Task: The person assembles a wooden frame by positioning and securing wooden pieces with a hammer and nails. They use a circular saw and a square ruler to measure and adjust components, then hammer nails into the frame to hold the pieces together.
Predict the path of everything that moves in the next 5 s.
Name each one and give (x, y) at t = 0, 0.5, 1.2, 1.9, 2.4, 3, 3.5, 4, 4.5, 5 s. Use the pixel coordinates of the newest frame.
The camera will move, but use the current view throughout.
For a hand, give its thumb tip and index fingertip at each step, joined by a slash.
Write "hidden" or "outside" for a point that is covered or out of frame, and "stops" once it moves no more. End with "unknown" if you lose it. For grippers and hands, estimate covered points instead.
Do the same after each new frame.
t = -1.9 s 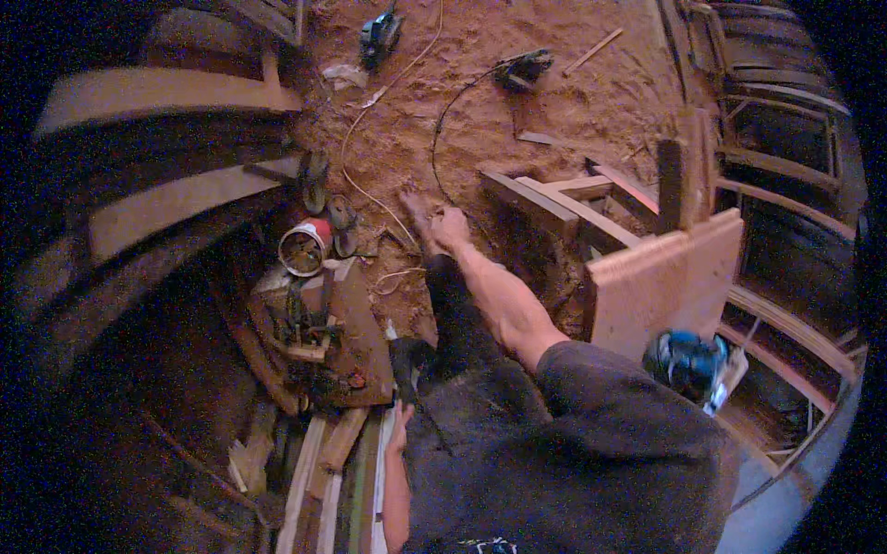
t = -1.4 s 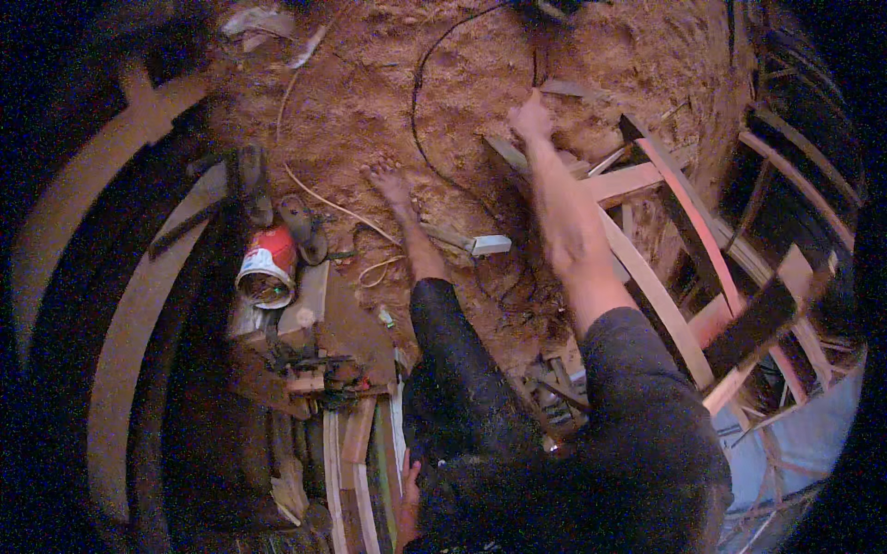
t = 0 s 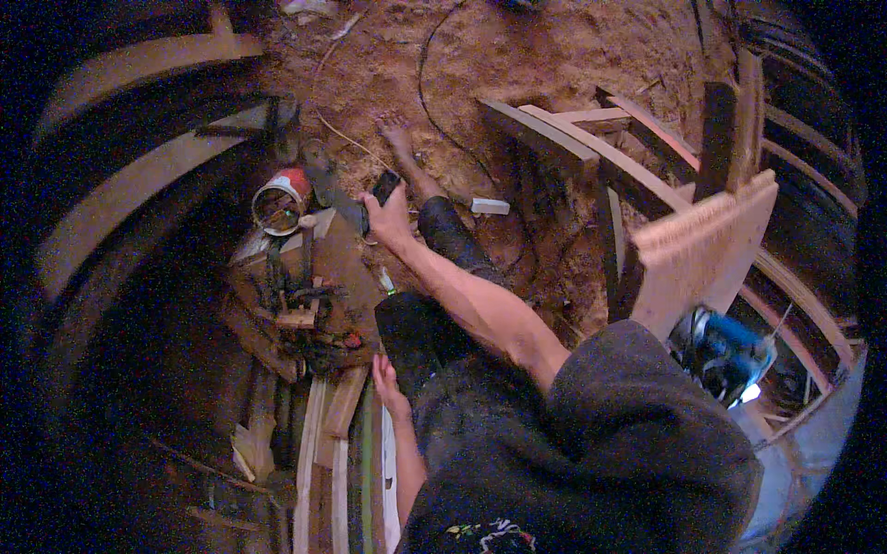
metal try square with black handle: (349, 208) (450, 492) (589, 342) (679, 348) (706, 348) (716, 346) (718, 345) (731, 348) (739, 363) (740, 361)
left hand: (388, 366)/(377, 355) (382, 402)/(380, 392) (563, 447)/(560, 425) (582, 419)/(574, 408) (587, 420)/(579, 407) (588, 421)/(583, 408) (588, 424)/(585, 408) (584, 427)/(583, 410) (577, 432)/(575, 418) (576, 431)/(574, 418)
right hand: (370, 194)/(390, 179) (450, 412)/(450, 399) (583, 452)/(595, 444) (618, 468)/(616, 462) (608, 476)/(607, 467) (610, 478)/(609, 468) (608, 476)/(618, 465) (610, 478)/(614, 468) stops

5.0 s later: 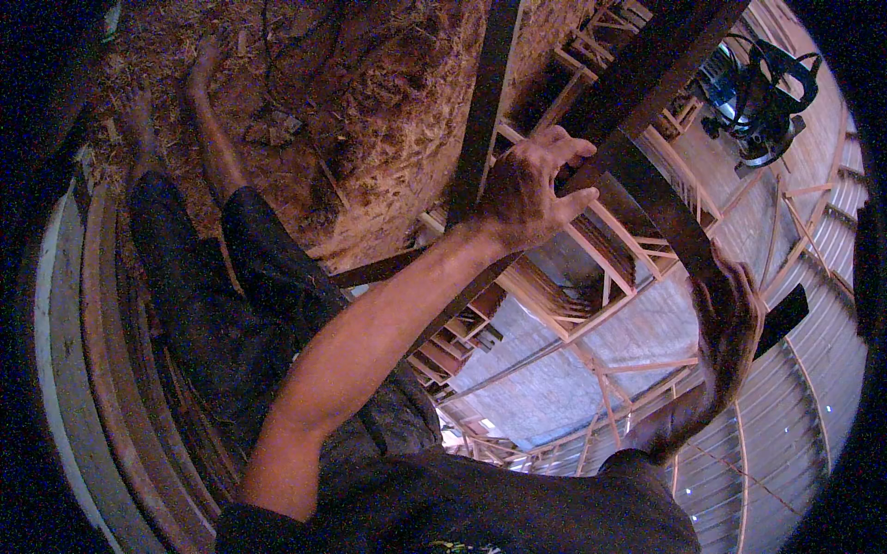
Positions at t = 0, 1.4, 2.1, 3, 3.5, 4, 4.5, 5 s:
metal try square with black handle: (646, 184) (656, 196) (648, 193) (652, 190) (647, 193) (512, 273) (480, 268) (484, 251)
left hand: (591, 193)/(588, 153) (591, 189)/(587, 152) (593, 200)/(585, 154) (594, 195)/(588, 152) (583, 187)/(578, 139) (503, 152)/(500, 122) outside outside
right hand: (699, 283)/(711, 246) (698, 274)/(711, 246) (700, 280)/(710, 248) (703, 275)/(715, 247) (664, 265)/(687, 237) (483, 286)/(483, 280) (442, 273)/(450, 268) (453, 256)/(459, 260)

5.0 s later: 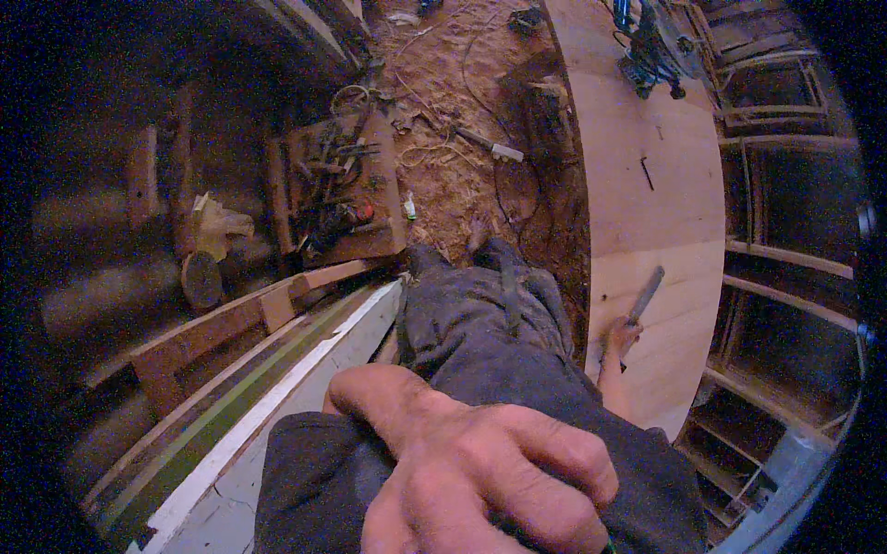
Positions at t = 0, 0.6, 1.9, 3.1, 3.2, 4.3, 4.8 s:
metal try square with black handle: (642, 302) (639, 305) (656, 269) stops
black power cord with plug: hidden hidden outside (630, 27) (629, 27) (602, 27) (689, 23)
left hand: outside outside (622, 40)/(622, 30) (592, 43)/(597, 36) (592, 41)/(598, 36) outside (694, 13)/(692, 11)
right hand: (625, 316)/(638, 326) (621, 317)/(633, 324) (646, 111)/(653, 111) (636, 82)/(636, 93) (632, 81)/(632, 92) (646, 74)/(643, 82) (649, 132)/(640, 137)

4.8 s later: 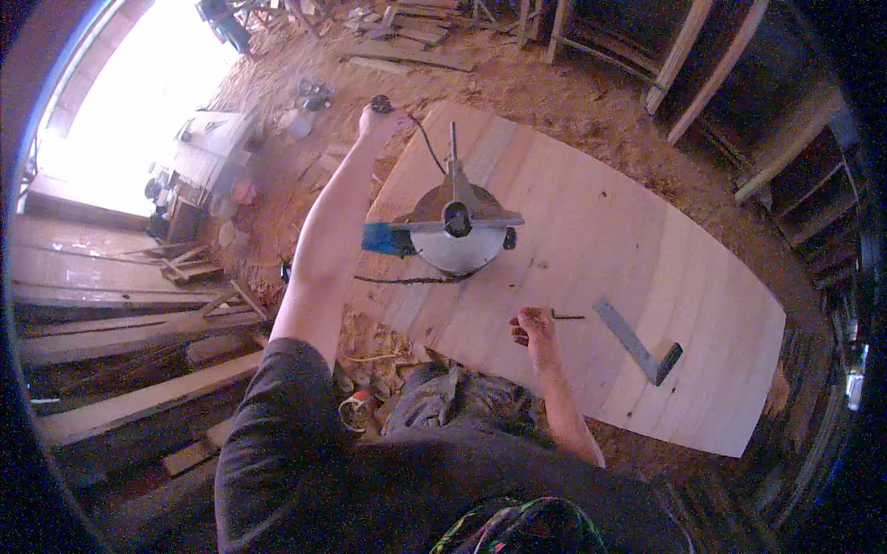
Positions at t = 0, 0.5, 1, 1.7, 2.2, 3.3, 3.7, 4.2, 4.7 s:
black power cord with plug: (423, 138) (604, 172) (451, 360) (285, 277) (401, 233) (305, 276) (394, 186) (487, 293) (559, 297)
left hand: (410, 111)/(406, 110) (587, 241)/(593, 234) (301, 365)/(307, 370) (277, 387)/(289, 388) (312, 342)/(329, 340) (258, 380)/(276, 383) (310, 363)/(328, 367) (240, 277)/(243, 267) (193, 217)/(197, 204)
right hand: (525, 315)/(525, 313) (580, 321)/(566, 316) (528, 308)/(518, 303) (304, 209)/(308, 215) (525, 53)/(519, 54) (344, 196)/(344, 193) (552, 59)/(550, 59) (693, 272)/(692, 279) (554, 413)/(550, 412)

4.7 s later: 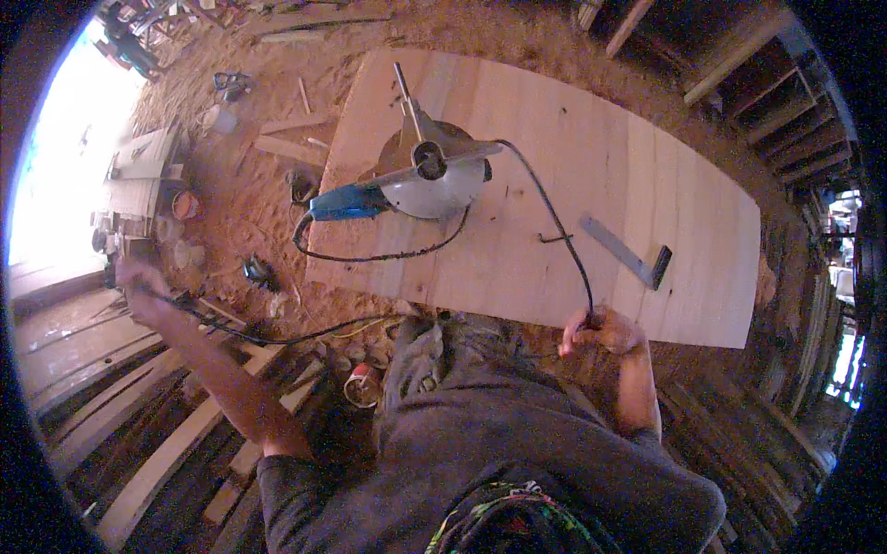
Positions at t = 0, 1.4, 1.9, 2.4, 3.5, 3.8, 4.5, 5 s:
blue circular saw: (420, 173) (420, 173) (420, 173) (420, 173) (432, 196) (430, 201) (442, 199) (435, 202)
black power cord with plug: (554, 222) (324, 331) (313, 293) (312, 284) (480, 303) (549, 309) stops
small black hex key: (553, 240) (553, 240) (553, 240) (547, 242) (535, 262) (573, 271) (395, 275) (398, 283)
left hand: (135, 258)/(136, 243) (171, 408)/(170, 398) (229, 362)/(227, 359) (282, 314)/(270, 314) (456, 247)/(432, 250) (493, 241)/(463, 238) (382, 252)/(375, 261) (383, 255)/(375, 265)
right hand: (571, 341)/(567, 341) (381, 321)/(376, 310) (458, 269)/(454, 256) (538, 245)/(541, 234) (530, 247)/(524, 253) (572, 247)/(561, 251) (384, 259)/(377, 259) (387, 260)/(382, 262)

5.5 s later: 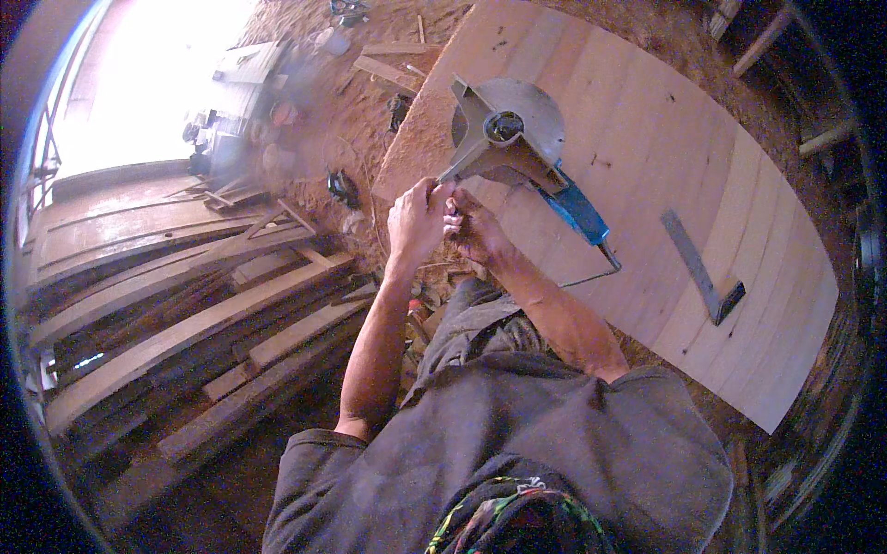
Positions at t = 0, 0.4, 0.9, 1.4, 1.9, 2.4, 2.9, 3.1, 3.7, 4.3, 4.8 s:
metal try square with black handle: (697, 270) (697, 270) (697, 270) (697, 270) (697, 270) (697, 270) (697, 270) (697, 270) (692, 265) (693, 252) (514, 65)
blue circular saw: (509, 140) (512, 141) (526, 149) (528, 145) (529, 146) (522, 152) (505, 165) (512, 164) (515, 164) (526, 159) (522, 157)
small black hex key: (453, 212) hidden hidden hidden hidden hidden (612, 332) (650, 258) (631, 263) stops
left hand: (448, 184)/(442, 191) (449, 191)/(441, 199) (457, 194)/(443, 201) (463, 192)/(450, 200) (464, 197)/(449, 204) (467, 204)/(450, 198) (437, 185)/(429, 174) (448, 175)/(434, 159) (441, 180)/(425, 166) (450, 180)/(438, 145) (515, 159)/(502, 139)
right hand: (458, 191)/(450, 194) (461, 198)/(450, 205) (466, 190)/(452, 198) (455, 197)/(447, 201) (477, 202)/(472, 205) (477, 208)/(476, 208) (623, 314)/(610, 306) (643, 252)/(646, 254) (694, 294)/(711, 286) (690, 277)/(703, 269) (552, 130)/(562, 123)

